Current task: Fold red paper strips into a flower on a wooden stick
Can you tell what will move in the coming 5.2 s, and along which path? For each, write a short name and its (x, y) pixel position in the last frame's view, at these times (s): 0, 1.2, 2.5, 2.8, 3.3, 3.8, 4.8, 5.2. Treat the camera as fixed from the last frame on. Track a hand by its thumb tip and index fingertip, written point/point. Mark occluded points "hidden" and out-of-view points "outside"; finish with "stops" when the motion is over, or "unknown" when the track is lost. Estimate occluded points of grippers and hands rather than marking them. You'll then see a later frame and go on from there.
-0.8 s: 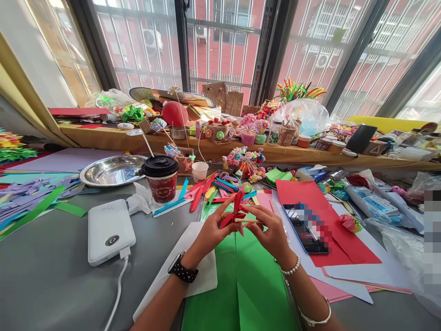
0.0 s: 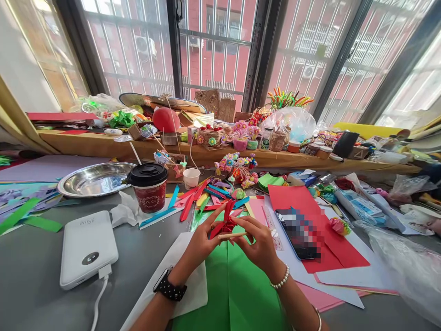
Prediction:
red folded paper flower: (227, 222) (228, 227) (226, 212) stops
thin wooden stick: (238, 234) (248, 227) (247, 222) (250, 229) (246, 236) stops
left hand: (226, 235)/(225, 205) (233, 237)/(229, 209) (221, 217)/(222, 212) (215, 214)/(210, 209) (226, 226)/(224, 224) (226, 225)/(225, 227) (222, 224)/(221, 231) (223, 224)/(220, 223)
right hand: (232, 238)/(230, 219) (239, 227)/(237, 220) (243, 222)/(244, 220) (244, 221)/(244, 226) (237, 227)/(239, 233) stops

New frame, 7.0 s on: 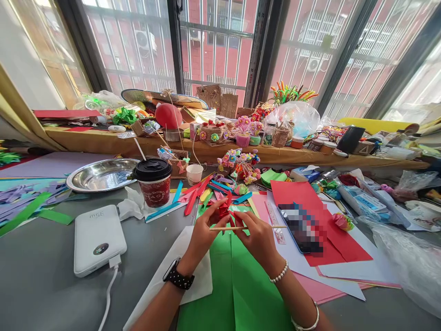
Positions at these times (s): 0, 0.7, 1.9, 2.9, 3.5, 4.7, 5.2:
red folded paper flower: (227, 212) (230, 217) (233, 214) (244, 213) (244, 217) (231, 239) (231, 239)
left hand: (229, 218)/(226, 200) (231, 221)/(230, 205) (231, 218)/(226, 200) (235, 235)/(238, 217) (234, 229)/(237, 214) (228, 214)/(226, 227) (229, 217)/(225, 223)
right hand: (237, 222)/(233, 214) (246, 216)/(239, 209) (241, 223)/(238, 217) (246, 222)/(243, 231) (242, 223)/(238, 232) (237, 229)/(239, 222) (233, 230)/(237, 226)

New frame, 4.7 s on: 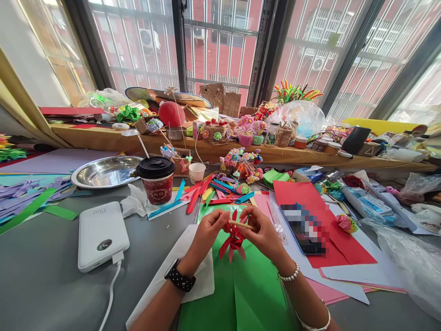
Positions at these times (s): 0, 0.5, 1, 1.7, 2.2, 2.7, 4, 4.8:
red folded paper flower: (234, 238) (234, 238) (238, 226) (237, 228) (237, 230) (238, 229) (238, 231) (237, 234)
left hand: (230, 213)/(228, 226) (231, 216)/(227, 222) (234, 222)/(234, 216) (235, 223)/(235, 220) (233, 223)/(235, 224) stops

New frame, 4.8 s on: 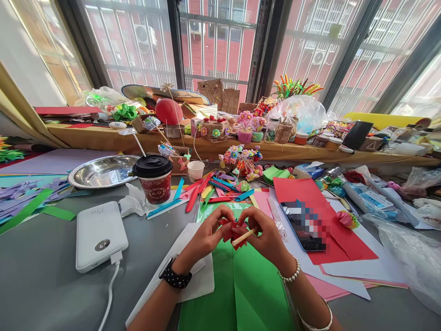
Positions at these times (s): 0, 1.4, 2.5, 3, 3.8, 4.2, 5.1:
red folded paper flower: (236, 233) (237, 234) (239, 248) (237, 244) stops
left hand: (234, 223)/(234, 223) (233, 222)/(233, 221) (237, 235)/(236, 229) (236, 231)/(235, 226) stops

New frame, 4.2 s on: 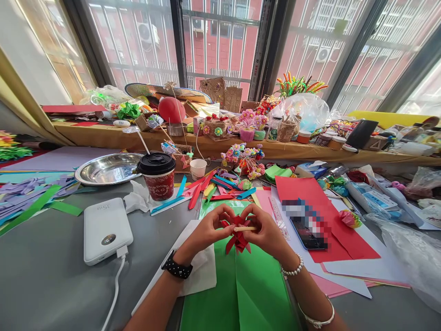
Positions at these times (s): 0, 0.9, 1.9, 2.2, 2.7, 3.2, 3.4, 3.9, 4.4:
red folded paper flower: (238, 236) (239, 238) (237, 230) (237, 230) (237, 228) (237, 230) (237, 231) (235, 230) (236, 224)
thin wooden stick: (251, 229) (251, 229) (253, 222) (251, 221) (246, 223) (242, 231) (241, 232) (241, 228) (238, 235)
left hand: (239, 229)/(236, 222) (239, 227)/(235, 222) (236, 220)/(232, 220) stops
right hand: (242, 233)/(243, 223) (241, 231)/(243, 224) (241, 223)/(241, 222) (242, 222)/(240, 219) (238, 218)/(240, 217) (239, 219)/(239, 220) (239, 219)/(238, 221) (239, 220)/(237, 218) (240, 218)/(235, 214)

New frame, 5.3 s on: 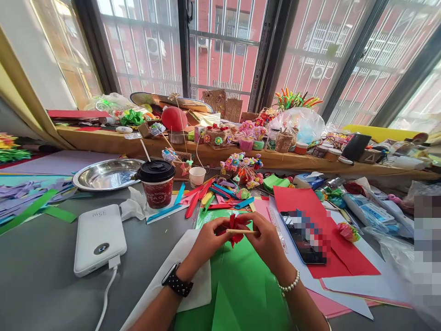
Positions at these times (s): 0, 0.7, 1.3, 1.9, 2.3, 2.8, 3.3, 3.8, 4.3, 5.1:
red folded paper flower: (236, 230) (235, 232) (234, 230) (234, 231) (230, 241) (233, 245) (234, 244) (235, 246) stops
left hand: (238, 232)/(239, 227) (237, 230)/(239, 230) (236, 230)/(236, 225) (236, 229)/(233, 224) (234, 231)/(233, 227) (235, 238)/(232, 232) (235, 237)/(232, 233) (232, 241)/(232, 235) (232, 242)/(230, 235) (234, 239)/(231, 235)
right hand: (243, 226)/(238, 221) (245, 229)/(238, 223) (241, 225)/(237, 222) (242, 230)/(235, 222) (240, 234)/(238, 226) (240, 238)/(239, 232) (237, 237)/(238, 232) (235, 239)/(237, 235) stops

